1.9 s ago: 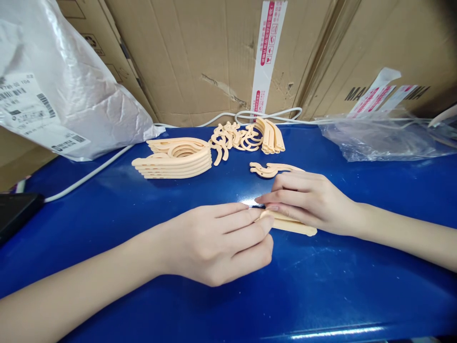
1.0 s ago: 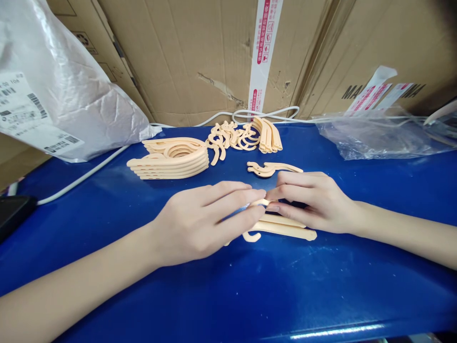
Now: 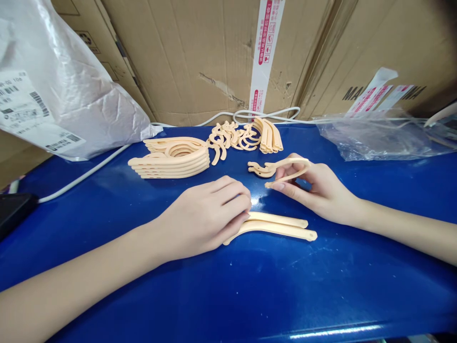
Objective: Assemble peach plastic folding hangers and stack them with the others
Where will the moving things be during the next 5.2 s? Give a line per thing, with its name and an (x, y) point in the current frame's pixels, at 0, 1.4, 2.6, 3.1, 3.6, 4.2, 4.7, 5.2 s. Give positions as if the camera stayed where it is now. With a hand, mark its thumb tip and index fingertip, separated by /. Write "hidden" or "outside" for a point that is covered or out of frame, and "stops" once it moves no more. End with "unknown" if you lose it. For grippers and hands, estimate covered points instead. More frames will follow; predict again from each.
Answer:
peach plastic hanger hook: (303, 170) (295, 169) (279, 180) (285, 174) (283, 172) stops
peach plastic hanger arm: (270, 228) (269, 237) (239, 212) (245, 202) (251, 203) stops
left hand: (248, 214)/(247, 214) (254, 206)/(254, 205) (250, 218)/(243, 219) (245, 209)/(251, 206) (247, 210)/(258, 198) stops
right hand: (274, 187)/(270, 184) (273, 191)/(274, 193) (271, 202)/(276, 195) (272, 195)/(281, 179) (275, 191)/(277, 175) (277, 185)/(270, 167) stops

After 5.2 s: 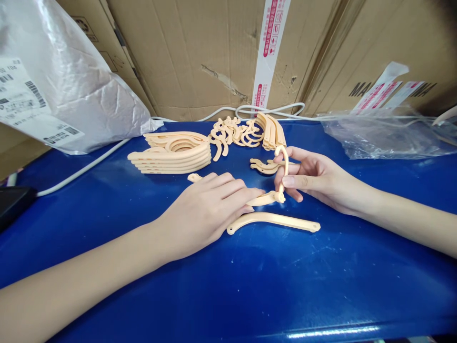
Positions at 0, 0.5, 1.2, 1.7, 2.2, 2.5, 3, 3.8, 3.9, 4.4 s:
left hand: (253, 209)/(261, 195) (252, 209)/(262, 196) (250, 206)/(258, 199) (254, 207)/(259, 197) (253, 208)/(259, 195) (252, 207)/(259, 195) (255, 209)/(261, 199) (252, 209)/(257, 200) (251, 209)/(256, 200) (250, 207)/(252, 202)
right hand: (279, 184)/(274, 165) (279, 185)/(272, 168) (277, 192)/(259, 152) (277, 192)/(264, 163) (282, 185)/(267, 164) (282, 183)/(271, 165) stops

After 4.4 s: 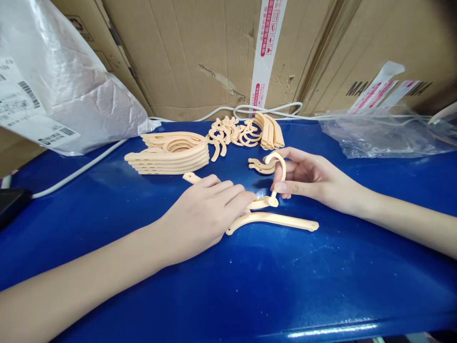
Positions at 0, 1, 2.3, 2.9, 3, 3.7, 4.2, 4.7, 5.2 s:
peach plastic hanger hook: (283, 170) (285, 165) (286, 165) (283, 167) (283, 167) (283, 168) (283, 167) (285, 167) (288, 159)
peach plastic hanger arm: (252, 206) (249, 201) (255, 202) (260, 204) (260, 204) (197, 184) (194, 184) (191, 180) (186, 181)
left hand: (248, 207)/(250, 202) (251, 206)/(255, 197) (240, 205)/(274, 190) (236, 204)/(272, 193) (234, 204)/(273, 193) (235, 204)/(273, 198) (239, 206)/(272, 195) (244, 205)/(274, 195) (238, 196)/(261, 177)
right hand: (275, 189)/(268, 167) (276, 182)/(269, 160) (278, 182)/(272, 163) (277, 183)/(272, 165) (277, 184)/(272, 166) (277, 185)/(271, 166) (275, 184)/(273, 166) (272, 187)/(268, 166) (276, 173)/(273, 155)

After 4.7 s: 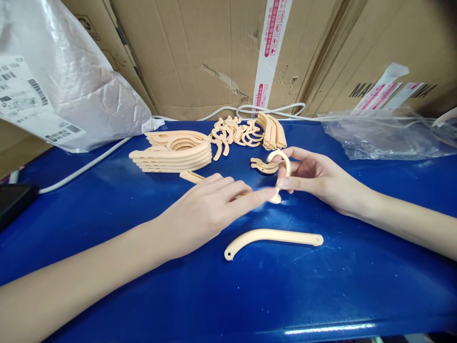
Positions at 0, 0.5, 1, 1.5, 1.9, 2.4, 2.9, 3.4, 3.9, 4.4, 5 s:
peach plastic hanger arm: (195, 178) (189, 179) (194, 180) (197, 183) (199, 183) (199, 184) (201, 186) (200, 185) (197, 186) (196, 184) (196, 182)
left hand: (247, 203)/(276, 194) (240, 194)/(264, 176) (238, 199)/(270, 182) (242, 203)/(280, 188) (244, 204)/(281, 198) (246, 206)/(281, 193) (246, 206)/(284, 202) (247, 209)/(284, 202) (244, 206)/(281, 193) (247, 207)/(280, 199) (248, 207)/(276, 200)
right hand: (274, 186)/(270, 166) (278, 172)/(275, 154) (279, 173)/(275, 155) (278, 180)/(274, 161) (277, 185)/(274, 167) (279, 180)/(274, 161) (277, 183)/(272, 164) (276, 185)/(273, 166) (276, 179)/(271, 160) (275, 184)/(270, 163) (274, 185)/(269, 163)

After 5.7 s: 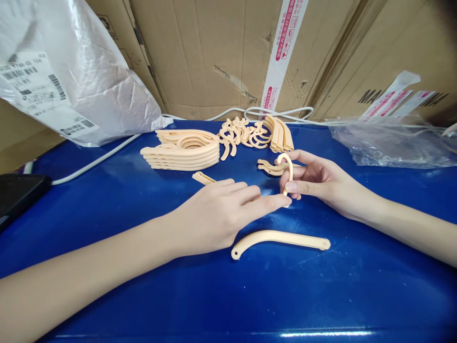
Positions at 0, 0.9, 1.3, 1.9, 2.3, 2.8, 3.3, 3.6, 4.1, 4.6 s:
right hand: (284, 187)/(278, 166) (283, 189)/(277, 168) (284, 188)/(277, 167) (286, 187)/(284, 171) (284, 191)/(284, 173) (284, 192)/(284, 174) stops

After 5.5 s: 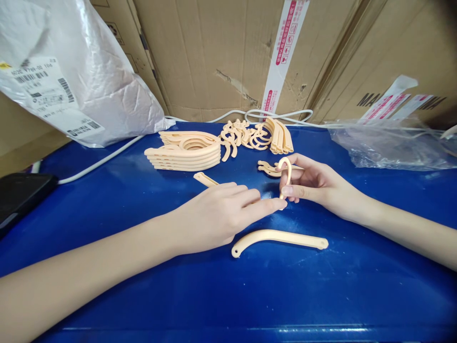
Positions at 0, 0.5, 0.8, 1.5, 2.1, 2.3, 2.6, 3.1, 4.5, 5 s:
peach plastic hanger hook: (289, 171) (290, 172) (290, 172) (291, 172) (299, 170) (297, 170) (296, 176) (298, 169) (296, 170) (300, 166)
left hand: (255, 210)/(279, 205) (255, 210)/(279, 205) (254, 211)/(278, 205) (253, 209)/(278, 205) (251, 206)/(285, 200) (254, 208)/(284, 202) (259, 212)/(289, 206) (256, 210)/(287, 204) (257, 209)/(285, 205) (255, 205)/(287, 191)
right hand: (281, 192)/(279, 173) (281, 191)/(279, 173) (282, 192)/(278, 173) (281, 192)/(276, 171) (286, 185)/(279, 167) (285, 187)/(284, 172) (284, 196)/(292, 185) (287, 187)/(295, 177) (283, 186)/(287, 175) (288, 181)/(290, 169)

